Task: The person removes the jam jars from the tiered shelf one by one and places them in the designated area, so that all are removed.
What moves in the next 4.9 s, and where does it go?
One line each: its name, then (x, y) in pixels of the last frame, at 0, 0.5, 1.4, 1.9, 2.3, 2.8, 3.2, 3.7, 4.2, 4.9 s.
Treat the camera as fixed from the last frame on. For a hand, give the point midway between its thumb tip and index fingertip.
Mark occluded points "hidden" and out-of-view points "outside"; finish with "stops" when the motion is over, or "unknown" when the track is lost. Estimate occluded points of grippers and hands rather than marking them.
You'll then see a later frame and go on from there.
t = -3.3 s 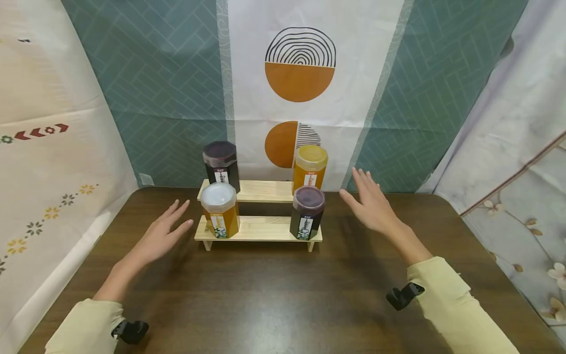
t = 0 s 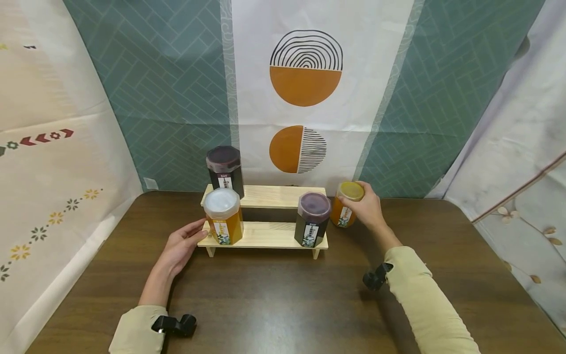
dark jam jar with blackish lid: (225, 171) (225, 171) (225, 171) (225, 171) (226, 172) (226, 171) (241, 163) (281, 151) (331, 152) (384, 167)
right hand: (347, 189) (346, 193) (328, 146) (252, 140) (220, 149) (215, 157) (230, 146) (272, 131) (324, 132) (380, 146)

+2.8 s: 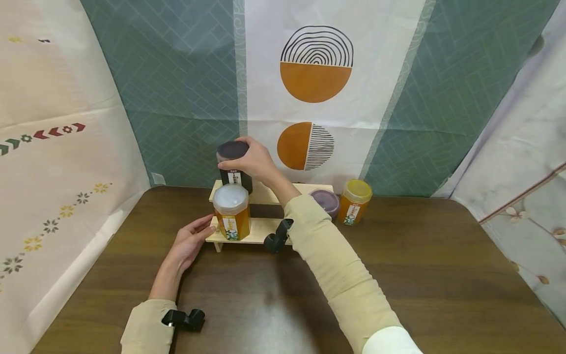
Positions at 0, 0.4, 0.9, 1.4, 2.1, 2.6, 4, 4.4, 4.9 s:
dark jam jar with blackish lid: (235, 167) (250, 159) (291, 148) (341, 149) (394, 165) (398, 193) (395, 206) stops
right hand: (225, 153) (240, 142) (282, 128) (334, 129) (389, 144) (394, 175) (360, 182) (325, 200) (317, 203)

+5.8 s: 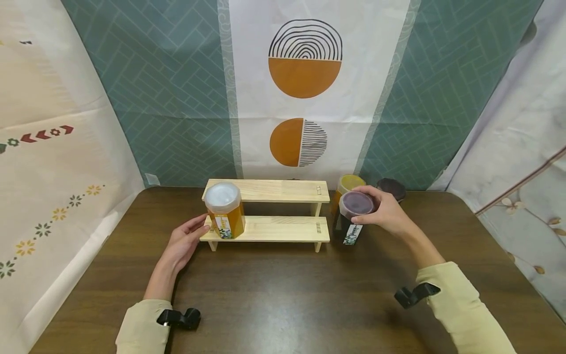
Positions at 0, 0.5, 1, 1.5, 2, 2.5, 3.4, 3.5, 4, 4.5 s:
amber jam jar with white lid: (225, 210) (225, 210) (225, 210) (225, 210) (225, 211) (230, 213) (304, 210) (319, 207) (383, 192) (406, 206)
right hand: (349, 206) (348, 213) (314, 198) (252, 194) (216, 194) (217, 199) (296, 193) (311, 191) (381, 174) (406, 193)

